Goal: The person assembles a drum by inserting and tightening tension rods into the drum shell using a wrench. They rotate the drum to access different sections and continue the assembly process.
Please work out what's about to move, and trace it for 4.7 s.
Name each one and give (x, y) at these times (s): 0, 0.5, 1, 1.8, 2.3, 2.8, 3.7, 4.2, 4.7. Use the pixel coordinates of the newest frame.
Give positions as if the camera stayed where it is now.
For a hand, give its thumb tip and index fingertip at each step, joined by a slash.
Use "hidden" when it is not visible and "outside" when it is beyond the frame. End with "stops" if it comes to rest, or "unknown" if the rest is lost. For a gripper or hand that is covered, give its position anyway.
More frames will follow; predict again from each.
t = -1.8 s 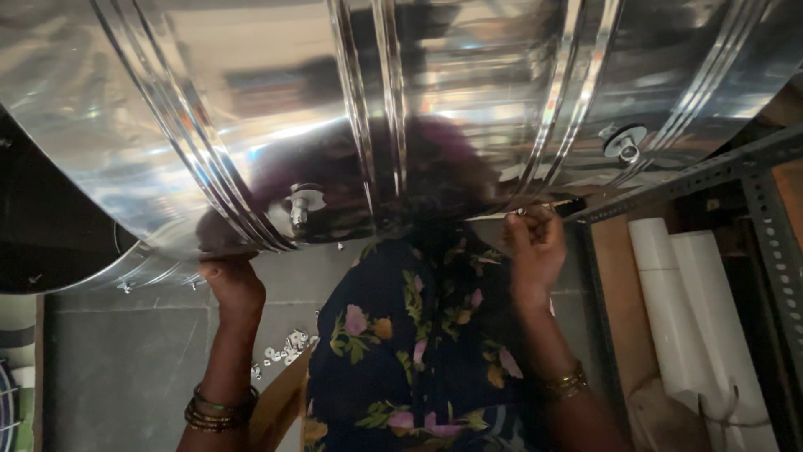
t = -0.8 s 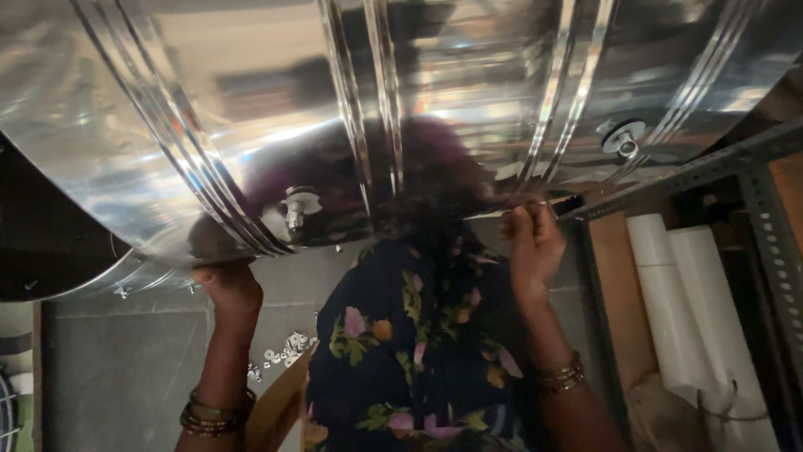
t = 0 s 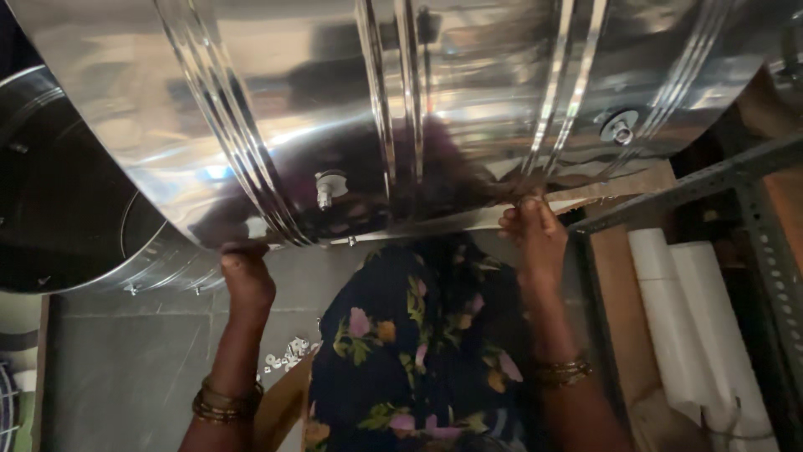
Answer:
large shiny steel drum shell: (408, 98) (391, 82) (390, 65) (389, 67) (396, 74) (404, 88) (409, 94) stops
left hand: (237, 231)/(255, 231) (290, 245)/(275, 242) (258, 256)/(250, 247) (145, 192)/(169, 215) (219, 243)/(242, 231) (226, 251)/(255, 239) (226, 259)/(249, 269) (226, 261)/(244, 265) (226, 259)/(243, 275)
right hand: (532, 204)/(519, 201) (554, 188)/(573, 172) (589, 198)/(595, 185) (640, 194)/(655, 173) (549, 238)/(552, 231) (508, 230)/(509, 223) (513, 231)/(512, 221) (507, 228)/(511, 219) (524, 217)/(506, 222)

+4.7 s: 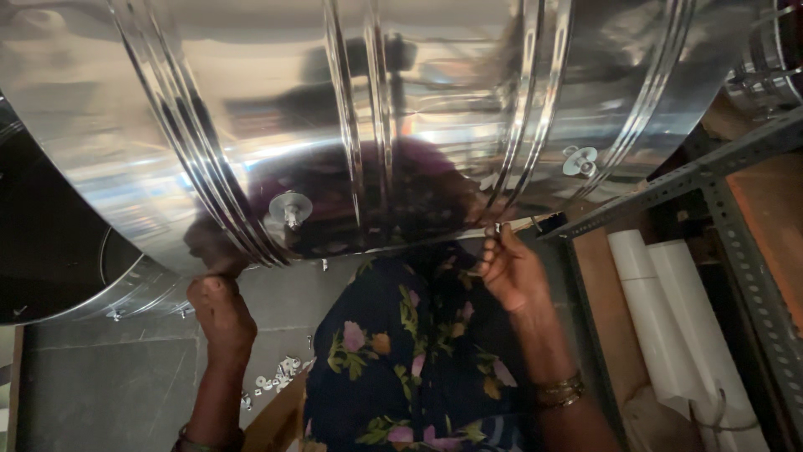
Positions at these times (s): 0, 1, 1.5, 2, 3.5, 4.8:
large shiny steel drum shell: (394, 107) (394, 103) (396, 101) (393, 105) (385, 63) (390, 52)
left hand: (213, 278)/(231, 293) (213, 275)/(232, 279) (215, 276)/(241, 274) (215, 275)/(246, 266) (281, 253)/(265, 249) (260, 249)/(240, 231)
right hand: (509, 223)/(492, 229) (501, 229)/(494, 230) (488, 233)/(503, 226) (491, 228)/(499, 219) (540, 210)/(554, 195) (594, 190)/(598, 178)

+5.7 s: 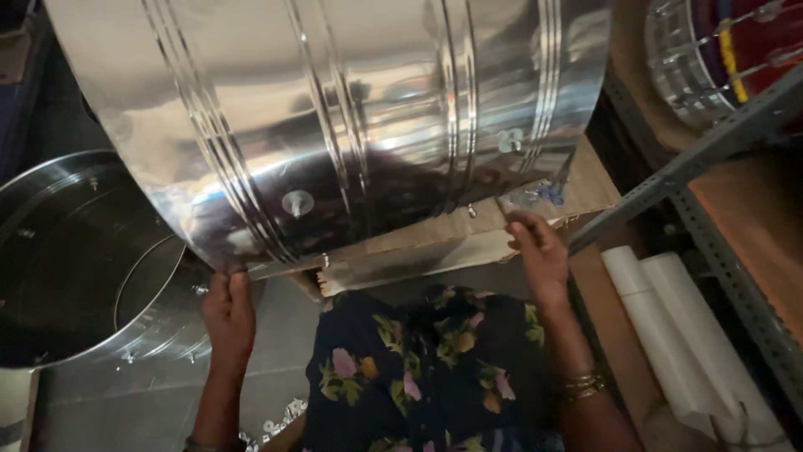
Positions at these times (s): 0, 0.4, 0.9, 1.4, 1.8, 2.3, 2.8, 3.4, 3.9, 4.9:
large shiny steel drum shell: (351, 94) (362, 113) (373, 133) (382, 145) (388, 153) (398, 164) (413, 180) (426, 187) (432, 145) (459, 141)
left hand: (237, 274)/(240, 258) (248, 288)/(254, 274) (257, 306)/(263, 295) (268, 320)/(277, 313) (274, 327)/(284, 329) (286, 339)/(295, 332) (302, 355)/(310, 345) (318, 365)/(322, 349) (333, 280)/(329, 261) (313, 230)/(328, 255)
right hand: (517, 225)/(515, 213) (490, 229)/(484, 225) (496, 232)/(485, 240) (498, 252)/(500, 246) (503, 256)/(499, 247) (510, 264)/(507, 261) (529, 265)/(516, 276) (539, 271)/(532, 284) (525, 228)/(518, 238) (572, 213)/(554, 230)

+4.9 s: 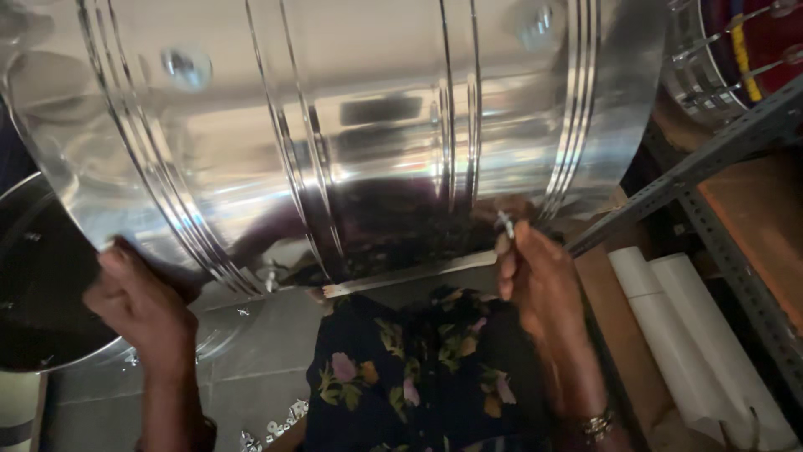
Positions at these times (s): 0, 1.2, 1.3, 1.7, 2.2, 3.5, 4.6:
large shiny steel drum shell: (351, 119) (345, 122) (343, 118) (340, 117) (334, 113) (306, 114) (313, 116)
left hand: (112, 255)/(163, 288) (195, 278)/(222, 268) (196, 279)/(223, 267) (190, 280)/(216, 265) (182, 286)/(219, 264) (157, 222)/(164, 224) (164, 222)/(174, 225)
right hand: (526, 226)/(503, 250) (560, 220)/(558, 219) (568, 217)/(588, 210) (537, 210)/(550, 194) (538, 214)/(549, 199) (520, 190)/(533, 169) (491, 195)/(486, 217)

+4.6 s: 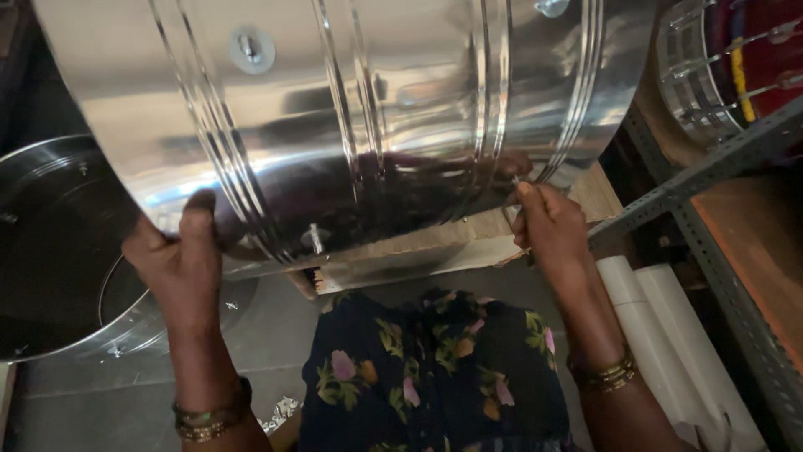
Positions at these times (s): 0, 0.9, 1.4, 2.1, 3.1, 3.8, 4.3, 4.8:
large shiny steel drum shell: (358, 100) (381, 94) (347, 98) (344, 135) (355, 151) (350, 144) (336, 123) (327, 137)
left hand: (200, 201)/(205, 205) (226, 254)/(250, 255) (134, 253)/(184, 266) (51, 231)/(109, 277) (70, 219)/(115, 272) (93, 266)/(139, 305) (114, 280)/(170, 287) outside/(40, 212)
right hand: (525, 191)/(516, 213) (522, 199)/(544, 176) (547, 206)/(563, 192) (570, 246)/(573, 237) (512, 255)/(514, 268) (494, 268)/(514, 245) (532, 233)/(546, 219) (576, 225)/(593, 214)

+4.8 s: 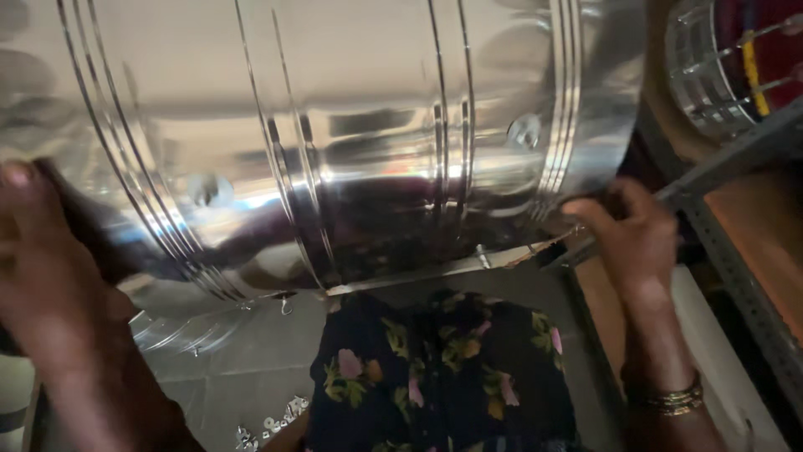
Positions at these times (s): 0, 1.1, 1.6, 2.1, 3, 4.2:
large shiny steel drum shell: (320, 119) (335, 112) (330, 121) (343, 140) (340, 131) (364, 124)
left hand: (16, 181)/(60, 189) (159, 301)/(181, 305) (161, 300)/(189, 294) (162, 310)/(147, 309) (155, 309)/(188, 320) (179, 305)/(196, 299)
right hand: (569, 206)/(586, 195) (501, 218)/(523, 220) (519, 218)/(502, 241) (495, 268)/(523, 265) (501, 264)/(516, 252) (511, 245)/(515, 266)

